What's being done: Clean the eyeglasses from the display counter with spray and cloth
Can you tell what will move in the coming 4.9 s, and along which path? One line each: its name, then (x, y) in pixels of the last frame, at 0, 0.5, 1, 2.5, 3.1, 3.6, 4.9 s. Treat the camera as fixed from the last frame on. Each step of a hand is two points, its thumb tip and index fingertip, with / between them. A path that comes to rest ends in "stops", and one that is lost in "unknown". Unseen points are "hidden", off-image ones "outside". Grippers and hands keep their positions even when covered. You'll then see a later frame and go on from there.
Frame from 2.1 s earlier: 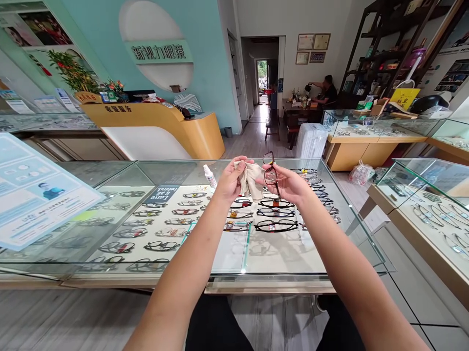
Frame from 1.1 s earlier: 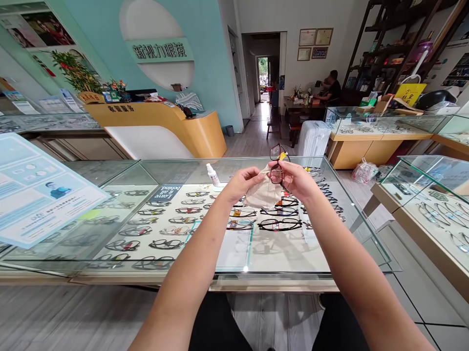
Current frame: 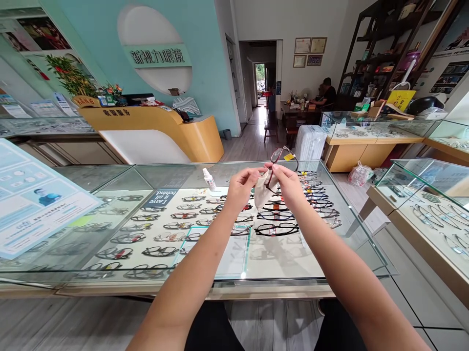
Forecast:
dark red-framed eyeglasses: (276, 166) (269, 168) (270, 165) (263, 168) (266, 168) (265, 168) (260, 173)
left hand: (260, 171)/(261, 180) (267, 176)/(253, 169) (269, 175)/(272, 181) (262, 173)/(262, 179) (262, 174)/(263, 187) (269, 182)/(265, 184) (257, 180)/(260, 187)
right hand: (272, 165)/(265, 165) (267, 169)/(258, 171) (270, 167)/(262, 168) (261, 172)/(248, 174) (264, 170)/(251, 174) (265, 170)/(253, 174) (258, 177)/(248, 184)

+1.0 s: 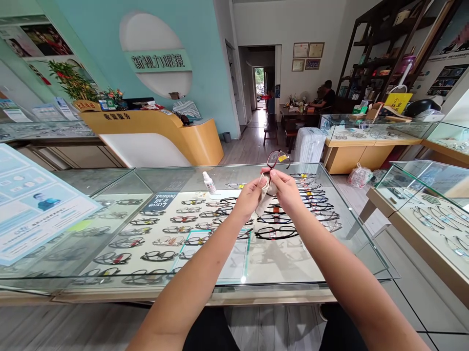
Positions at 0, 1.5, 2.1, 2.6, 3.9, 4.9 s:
dark red-framed eyeglasses: (270, 169) (264, 172) (266, 171) (265, 171) (261, 177) (266, 173)
left hand: (269, 178)/(272, 184) (262, 176)/(263, 183) (263, 178)/(263, 190) (269, 185)/(265, 187) (257, 184)/(260, 190) (263, 180)/(267, 191)
right hand: (270, 171)/(262, 171) (261, 175)/(249, 177) (264, 174)/(252, 177) (265, 174)/(253, 178) (258, 181)/(248, 188) (265, 173)/(251, 180)

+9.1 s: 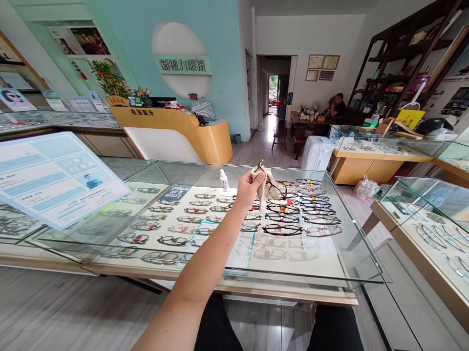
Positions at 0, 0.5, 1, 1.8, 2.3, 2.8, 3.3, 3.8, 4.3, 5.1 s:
dark red-framed eyeglasses: (270, 183) (272, 183) (275, 185) (273, 192) (279, 190) (284, 183) (290, 179) (286, 188) (292, 135) (296, 118)
beige cleaning cloth: (263, 188) (266, 188) (266, 187) (266, 192) (270, 189) (263, 186) (258, 184) (266, 187) (252, 152) (254, 137)
left hand: (265, 172)/(264, 175) (267, 173)/(266, 175) (273, 177)/(271, 181) (274, 178)/(271, 186) (280, 188)/(276, 183) (257, 166)/(262, 175) (273, 179)/(263, 187) (284, 192)/(276, 171) (283, 147)/(257, 123) (287, 132)/(263, 109)

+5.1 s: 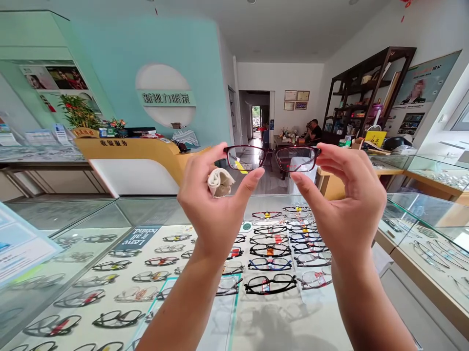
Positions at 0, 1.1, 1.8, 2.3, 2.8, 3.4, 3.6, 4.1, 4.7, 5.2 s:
beige cleaning cloth: (220, 182) (218, 180) (222, 183) (222, 185) (221, 183) (218, 176) (221, 176) (224, 176) (228, 176) (222, 187)
left hand: (262, 172)/(230, 148) (256, 165)/(237, 149) (261, 168)/(238, 151) (262, 170)/(231, 149) (260, 168)/(231, 148) (256, 163)/(233, 147) (257, 163)/(237, 148) (260, 164)/(239, 151) (262, 166)/(242, 146) (259, 167)/(219, 142)
right hand: (298, 173)/(313, 149) (305, 173)/(305, 151) (303, 173)/(300, 154) (294, 173)/(290, 158) (293, 173)/(291, 157) (299, 169)/(302, 145) (301, 170)/(304, 144) (303, 171)/(311, 145) (302, 178)/(311, 140) (297, 172)/(300, 141)

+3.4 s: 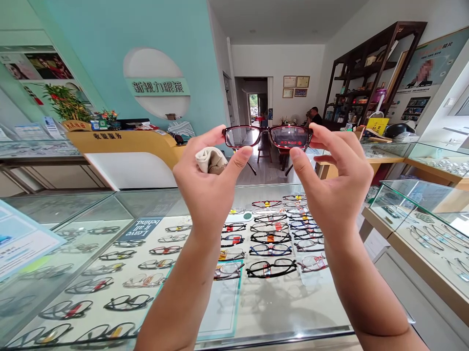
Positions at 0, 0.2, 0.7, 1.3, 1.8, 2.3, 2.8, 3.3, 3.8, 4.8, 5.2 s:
dark red-framed eyeglasses: (266, 137) (267, 136) (269, 137) (267, 138) (261, 138) (261, 141) (262, 142) (265, 138) (257, 140) stops
beige cleaning cloth: (210, 161) (214, 161) (217, 161) (222, 161) (215, 172) (220, 174) (220, 170) (222, 164) (221, 163) (217, 161) (222, 164)
left hand: (251, 146)/(226, 129) (252, 146)/(231, 131) (255, 148)/(233, 135) (258, 150)/(236, 129) (254, 151)/(210, 123) (258, 152)/(208, 127) (258, 150)/(217, 130) (256, 150)/(227, 130) unknown
right hand: (298, 151)/(301, 125) (300, 152)/(303, 123) (302, 152)/(311, 122) (301, 160)/(311, 116) (295, 154)/(298, 119) (287, 153)/(289, 129) (285, 155)/(288, 141) (290, 153)/(301, 124) (286, 156)/(296, 121) (291, 148)/(283, 141) (297, 149)/(288, 127)

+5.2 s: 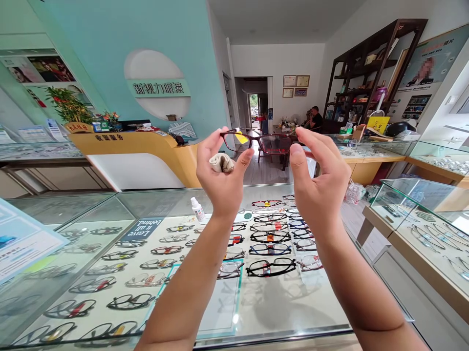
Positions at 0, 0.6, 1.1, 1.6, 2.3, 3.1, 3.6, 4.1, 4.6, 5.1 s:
dark red-framed eyeglasses: (256, 141) (259, 144) (263, 145) (264, 146) (262, 147) (252, 155) (228, 170) (231, 212) (229, 217) (232, 217)
beige cleaning cloth: (221, 164) (226, 172) (227, 171) (228, 170) (222, 169) (248, 201) (192, 224) (185, 233) (189, 234) (193, 233)
clear pale-framed eyeglasses: hidden hidden hidden hidden hidden hidden (204, 223) (215, 217) (221, 214) (225, 212)
left hand: (253, 150)/(223, 129) (258, 154)/(220, 136) (259, 154)/(221, 133) (260, 154)/(222, 131) (255, 148)/(223, 138) (254, 149)/(260, 168) (192, 183)/(208, 206) (169, 202)/(180, 214) (179, 200)/(185, 214) (182, 201)/(187, 215)
right hand: (295, 149)/(286, 127) (302, 140)/(292, 130) (307, 132)/(292, 130) (305, 136)/(292, 133) (306, 138)/(293, 147) (259, 174)/(249, 169) (232, 191)/(235, 191) (235, 217)/(238, 218) (232, 219)/(237, 222) (236, 209)/(235, 208)

